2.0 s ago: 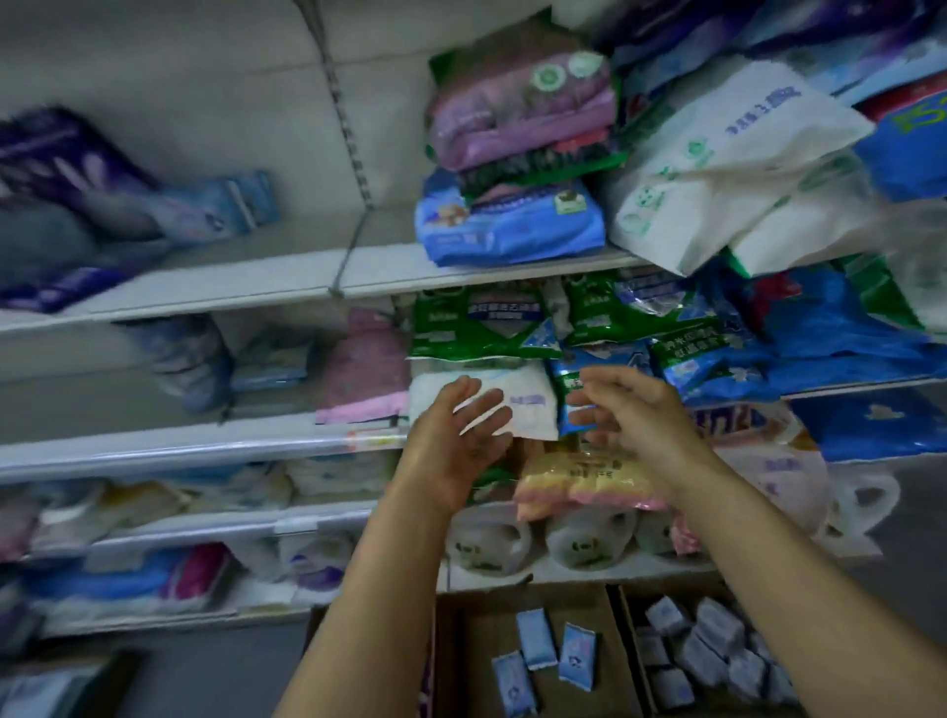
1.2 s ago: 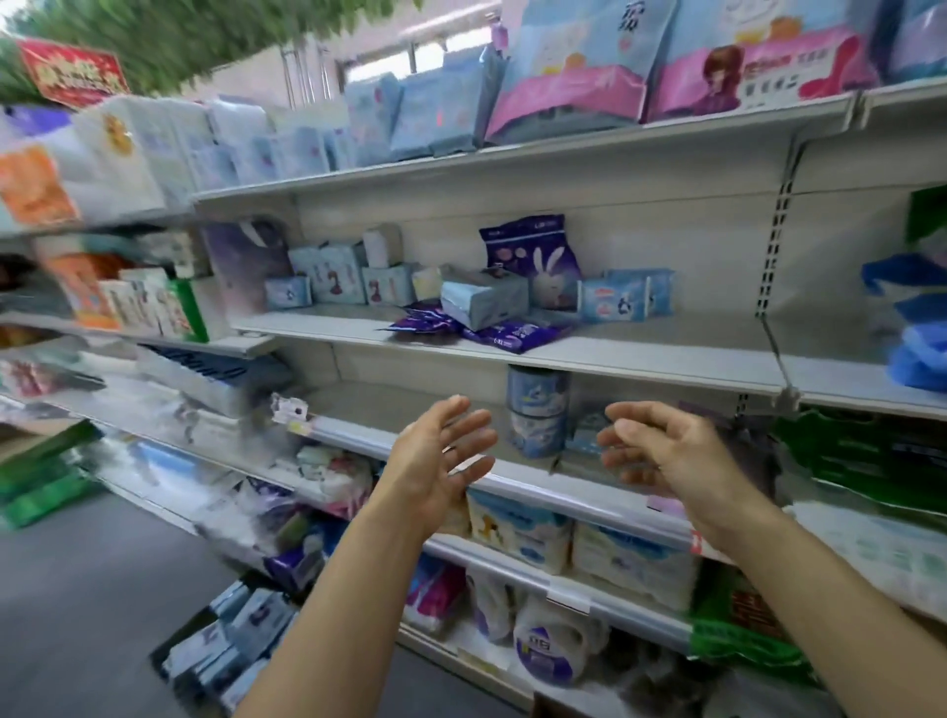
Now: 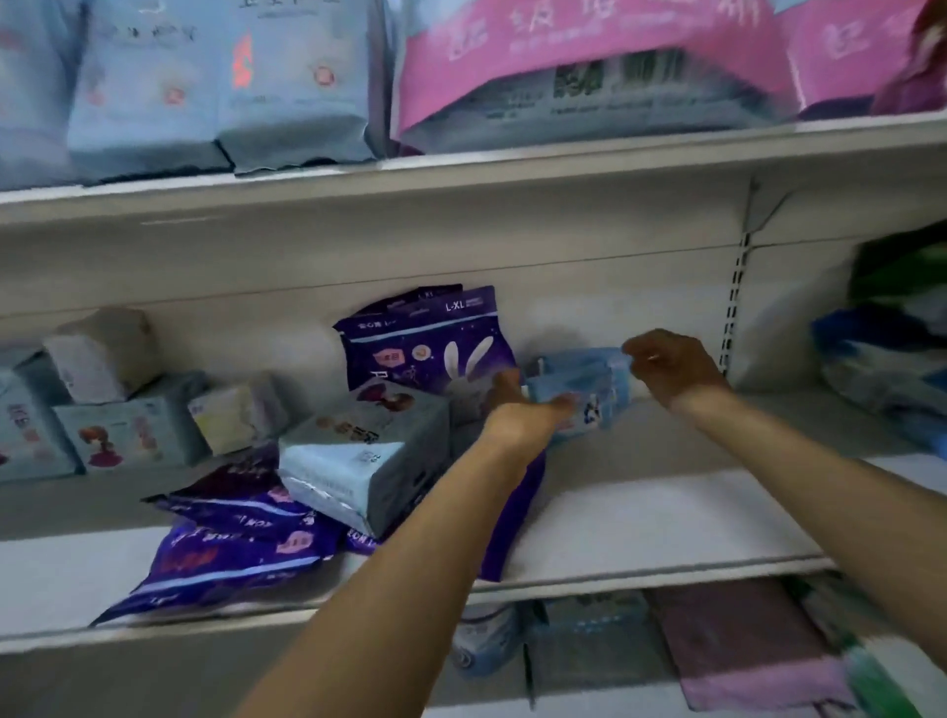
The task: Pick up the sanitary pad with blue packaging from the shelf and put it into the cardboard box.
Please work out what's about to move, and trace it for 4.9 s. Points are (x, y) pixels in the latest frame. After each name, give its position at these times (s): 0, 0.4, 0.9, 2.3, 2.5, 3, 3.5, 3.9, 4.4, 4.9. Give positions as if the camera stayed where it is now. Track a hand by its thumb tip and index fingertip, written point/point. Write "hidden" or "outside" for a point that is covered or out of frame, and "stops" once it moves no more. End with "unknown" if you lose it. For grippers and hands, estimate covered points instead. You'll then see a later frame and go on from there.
small blue sanitary pad pack: (574, 400) (588, 397) (600, 393) hidden hidden hidden hidden hidden hidden hidden
small blue sanitary pad pack: (604, 370) (594, 366) (688, 393) hidden hidden hidden hidden hidden hidden hidden
light blue pad pack with cartoon girl: (365, 454) (365, 454) (365, 454) (365, 454) (365, 454) (365, 454) (365, 454) (383, 448) (131, 481) outside
left hand: (578, 398)/(540, 388) (577, 401)/(548, 378) (592, 398)/(571, 385) outside outside (396, 580)/(404, 561) (256, 424)/(269, 432) (288, 399)/(305, 426) (2, 505)/(47, 498) outside
right hand: (639, 365)/(624, 354) (619, 375)/(599, 351) (688, 388)/(707, 377) outside outside (585, 560)/(576, 549) (421, 434)/(437, 453) (372, 420)/(396, 438) (67, 487)/(108, 467) (8, 451)/(57, 423)

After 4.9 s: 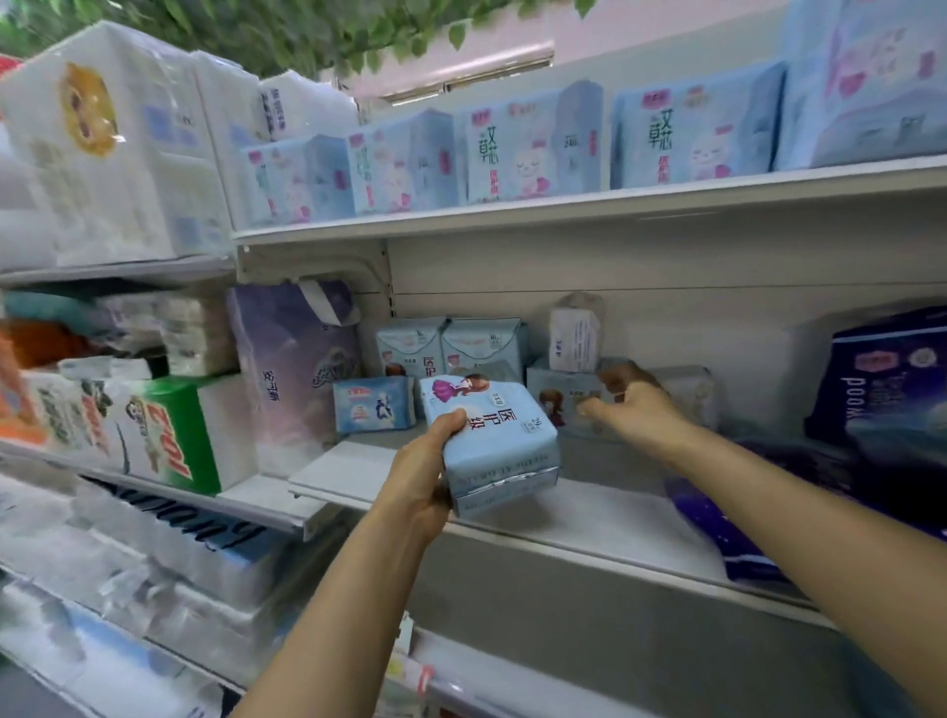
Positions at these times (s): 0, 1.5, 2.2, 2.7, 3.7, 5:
light blue pad pack with cartoon girl: (490, 438) (457, 439) (445, 499) outside outside outside
light blue pad pack with cartoon girl: (574, 400) (632, 391) (608, 427) (431, 695) outside outside
left hand: (475, 417)/(473, 423) (445, 415)/(400, 437) (432, 513)/(411, 505) outside outside outside
right hand: (573, 400)/(589, 384) (602, 401)/(638, 347) (647, 473)/(676, 413) outside/(464, 671) outside outside

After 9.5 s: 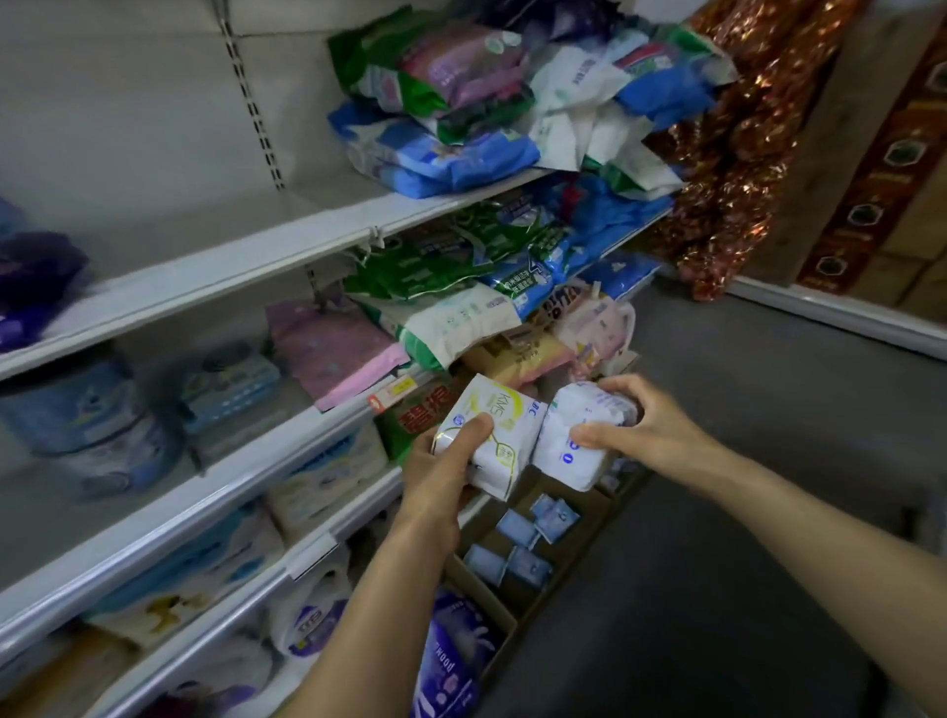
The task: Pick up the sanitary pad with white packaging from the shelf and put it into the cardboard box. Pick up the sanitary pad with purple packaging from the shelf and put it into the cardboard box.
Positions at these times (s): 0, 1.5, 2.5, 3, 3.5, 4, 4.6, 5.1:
small white pad pack with yellow print: (491, 434) (691, 318) hidden hidden hidden hidden hidden hidden
small white pad pack: (582, 434) (720, 310) hidden hidden hidden hidden hidden hidden
purple rabbit pad bag: outside outside outside outside outside outside outside (195, 235)
left hand: (494, 421)/(477, 423) (614, 254)/(613, 259) (259, 405)/(278, 392) outside outside outside outside outside
right hand: (574, 436)/(593, 389) (655, 252)/(649, 251) (419, 310)/(410, 310) (135, 295)/(118, 294) outside outside outside (254, 212)/(272, 239)

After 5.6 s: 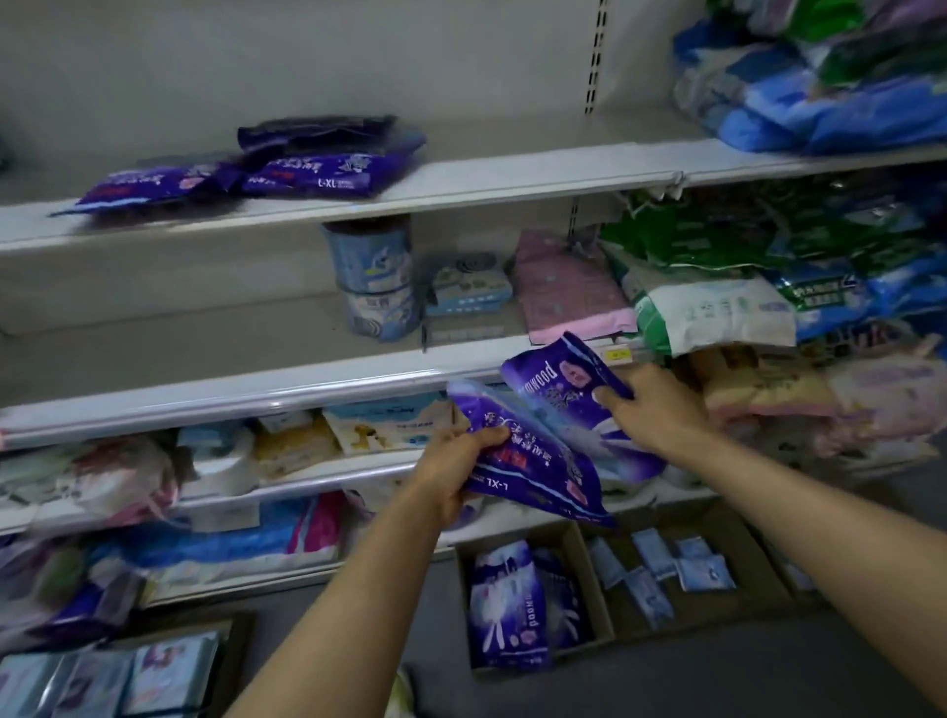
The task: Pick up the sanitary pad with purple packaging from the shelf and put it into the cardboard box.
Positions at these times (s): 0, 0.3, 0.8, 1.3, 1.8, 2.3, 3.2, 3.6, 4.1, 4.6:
purple rabbit pad bag: (530, 456) (533, 533) (495, 598) (495, 598) (495, 598) (495, 598) (495, 598) hidden hidden hidden
purple rabbit pad bag: (584, 403) (576, 518) (538, 582) (538, 582) (538, 582) (538, 582) (538, 582) hidden hidden hidden
purple rabbit pad bag: (155, 185) (155, 185) (155, 185) (155, 185) (203, 196) (221, 186) (471, 374) (510, 522) (507, 601) (507, 601)
pair of purple rabbit pad bags: (326, 158) (326, 158) (326, 158) (326, 158) (312, 142) (319, 123) (493, 269) (520, 449) (531, 597) (531, 597)
left hand: (510, 438)/(505, 434) (485, 476)/(479, 480) (402, 365)/(405, 362) (135, 161)/(128, 144) (186, 181)/(113, 165) (170, 151)/(170, 156) (419, 317)/(422, 308) (462, 486)/(455, 481) (452, 515)/(449, 521) (367, 466)/(379, 464)
right hand: (595, 385)/(604, 404) (557, 448)/(562, 433) (489, 362)/(481, 354) (338, 160)/(335, 147) (283, 186)/(280, 106) (339, 133)/(320, 114) (566, 358)/(539, 325) (569, 469)/(556, 451) (528, 509)/(535, 496) (446, 444)/(444, 444)

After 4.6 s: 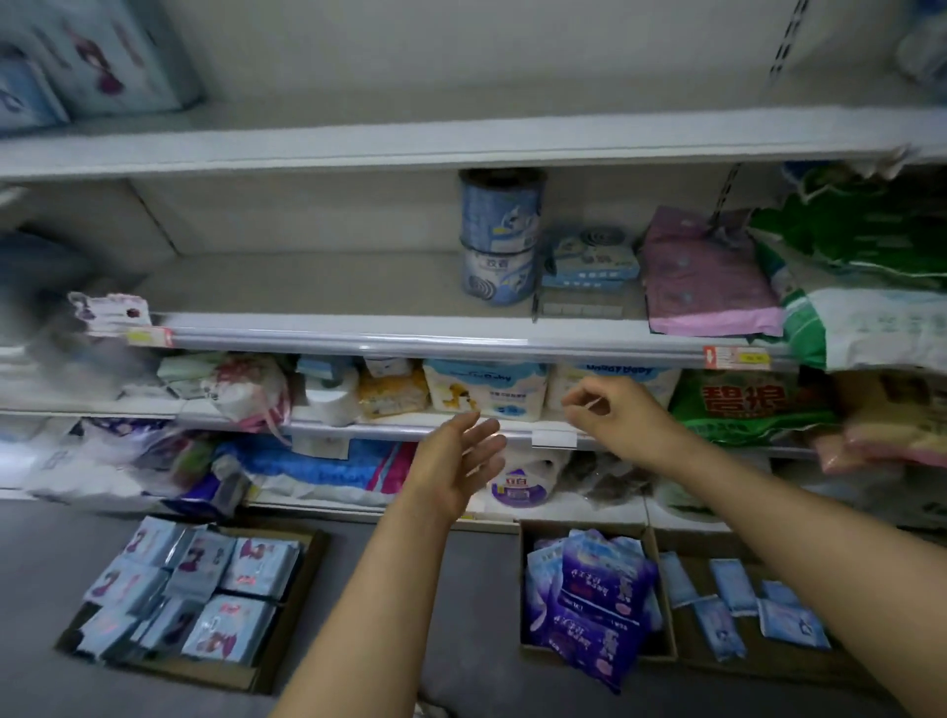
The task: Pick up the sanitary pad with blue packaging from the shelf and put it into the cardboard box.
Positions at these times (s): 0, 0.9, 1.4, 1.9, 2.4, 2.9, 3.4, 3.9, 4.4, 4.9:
small blue sanitary pad pack: (27, 93) (27, 93) (27, 93) outside outside outside stops
large light blue medical grade pad pack: (17, 35) (17, 35) (17, 35) (17, 35) (17, 35) (15, 28) (32, 44) outside outside outside
large light blue medical grade pad pack: (118, 56) (118, 56) (118, 56) (118, 56) (123, 48) (116, 46) (142, 47) (80, 8) outside outside
left hand: (476, 419)/(486, 420) outside outside (9, 83)/outside (31, 84)/(26, 93) (9, 1)/(5, 11) (32, 52)/(43, 56) outside (1, 60)/outside outside
right hand: (561, 413)/(559, 413) (104, 137)/(87, 137) (82, 72)/(96, 35) (122, 48)/(164, 2) (111, 53)/(171, 42) (109, 52)/(159, 31) (161, 61)/(169, 19) (108, 38)/outside (90, 46)/outside outside

